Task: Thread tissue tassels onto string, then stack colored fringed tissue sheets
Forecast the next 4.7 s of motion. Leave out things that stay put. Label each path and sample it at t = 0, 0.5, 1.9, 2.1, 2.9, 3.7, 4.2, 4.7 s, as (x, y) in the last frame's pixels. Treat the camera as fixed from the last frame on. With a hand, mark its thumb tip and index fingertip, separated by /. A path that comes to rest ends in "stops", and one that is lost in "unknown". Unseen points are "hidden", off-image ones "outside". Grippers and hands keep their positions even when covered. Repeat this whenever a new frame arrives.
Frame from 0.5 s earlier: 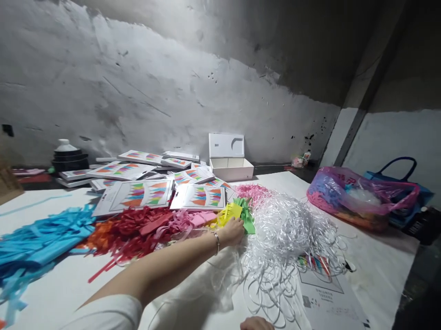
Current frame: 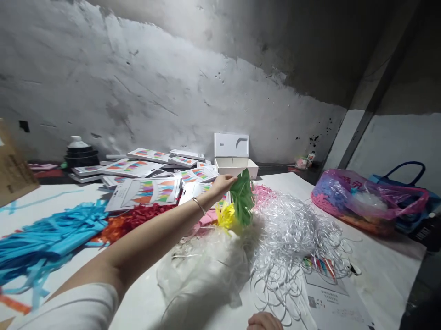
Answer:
stack of green fringed tissue sheets: (242, 196) (145, 283) outside outside outside (213, 225) (234, 187) (248, 215)
green fringed tissue tassel sheet: hidden hidden hidden hidden hidden (272, 292) (263, 304) (251, 319)
left hand: (241, 179)/(240, 176) (153, 253)/(156, 258) unknown

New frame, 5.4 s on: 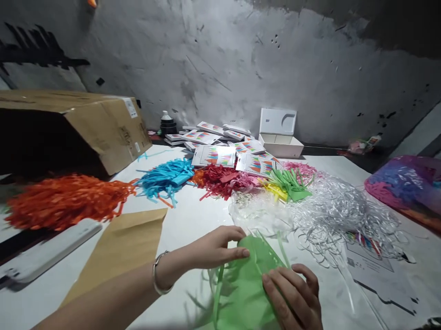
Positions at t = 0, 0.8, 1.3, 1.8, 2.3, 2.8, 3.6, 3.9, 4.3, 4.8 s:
green fringed tissue tassel sheet: (247, 284) (301, 280) (232, 282) (227, 283) (227, 277) (228, 277) (225, 277) (228, 278) (229, 274) (223, 271)
left hand: (250, 253)/(247, 250) (257, 318)/(256, 313) (191, 277)/(199, 261) (215, 315)/(225, 297) (214, 313)/(222, 299) (214, 299)/(216, 307) (214, 295)/(220, 302) (212, 294)/(219, 301) (212, 291)/(219, 299) (209, 265)/(208, 276)
right hand: (275, 291)/(261, 280) (336, 286)/(326, 269) (236, 310)/(227, 295) (280, 296)/(283, 280) (242, 305)/(235, 306) (242, 302)/(236, 309) (239, 295)/(230, 292) (261, 288)/(259, 273) (257, 290)/(249, 272) (238, 266)/(237, 273)

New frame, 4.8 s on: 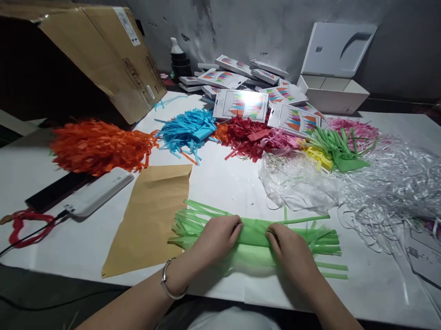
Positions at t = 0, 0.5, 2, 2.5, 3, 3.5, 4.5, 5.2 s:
green fringed tissue tassel sheet: (254, 233) (250, 232) (252, 236) (249, 233) (251, 235) (250, 239) (248, 241) (251, 238)
left hand: (239, 225)/(238, 234) (237, 219)/(237, 224) (238, 235)/(240, 241) (235, 225)/(230, 232) (240, 233)/(243, 233) (235, 238)/(235, 243) (240, 236)/(244, 241) (234, 235)/(234, 239)
right hand: (270, 231)/(268, 237) (263, 242)/(256, 240) (268, 244)/(260, 247) (270, 229)/(269, 238) (257, 240)/(254, 244) (269, 248)/(262, 247) (254, 242)/(250, 249) (271, 237)/(268, 243)

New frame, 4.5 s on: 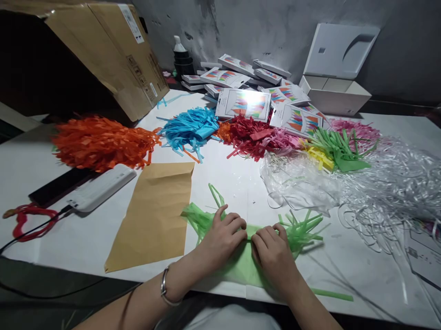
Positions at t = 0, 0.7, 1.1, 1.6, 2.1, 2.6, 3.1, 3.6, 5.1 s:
green fringed tissue tassel sheet: (249, 238) (253, 236) (255, 233) (275, 212) (429, 247) (301, 243) (295, 234) (302, 225) (313, 225)
green fringed tissue tassel sheet: (245, 266) (245, 266) (245, 266) (263, 250) (266, 247) (254, 230) stops
left hand: (242, 234)/(245, 239) (236, 233)/(236, 236) (244, 233)/(243, 242) (253, 256)/(260, 238) (260, 234)/(269, 231) (341, 231)/(318, 233) (307, 199)/(296, 209) (335, 162)/(332, 155) (345, 194)/(331, 192)
right hand: (256, 239)/(252, 246) (272, 235)/(269, 241) (266, 242)/(258, 246) (309, 226)/(304, 224) (419, 238)/(414, 232) (343, 229)/(334, 226) (324, 224)/(317, 220) (316, 194)/(309, 194) (335, 193)/(327, 197)

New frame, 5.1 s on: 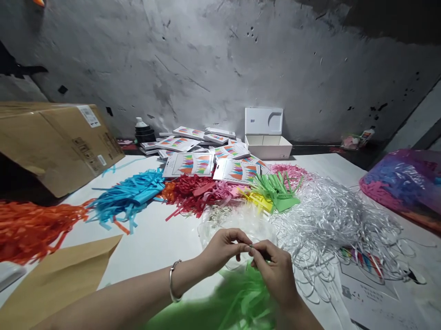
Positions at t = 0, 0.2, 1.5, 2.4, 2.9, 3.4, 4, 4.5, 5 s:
green fringed tissue tassel sheet: (249, 293) (248, 296) (224, 304) (71, 284) stops
green fringed tissue tassel sheet: (196, 314) (196, 314) (196, 314) outside outside outside outside outside outside
left hand: (255, 250)/(251, 248) (253, 254)/(248, 253) (173, 296)/(188, 289) outside outside outside outside outside outside
right hand: (252, 249)/(249, 255) (249, 253)/(249, 262) (199, 304)/(197, 297) outside outside outside outside outside outside

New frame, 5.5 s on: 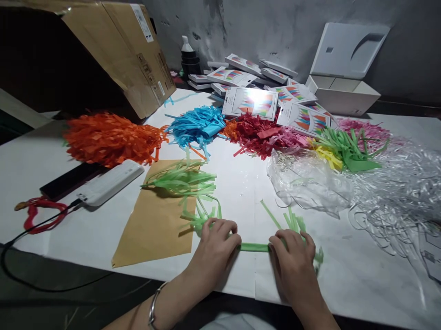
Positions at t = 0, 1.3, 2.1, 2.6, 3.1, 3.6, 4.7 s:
green fringed tissue tassel sheet: (254, 247) (255, 260) (260, 265) (258, 266) (270, 288) (302, 250) (337, 240)
left hand: (235, 241)/(239, 246) (245, 250)/(240, 256) (241, 251)/(242, 259) (252, 263)/(256, 271) (295, 274)/(281, 273) (327, 223)/(310, 232) (326, 185)/(321, 187)
right hand: (273, 245)/(267, 247) (275, 270)/(266, 264) (284, 268)/(277, 271) (274, 272)/(262, 266) (292, 277)/(286, 259) (325, 232)/(313, 236) (337, 199)/(332, 206)

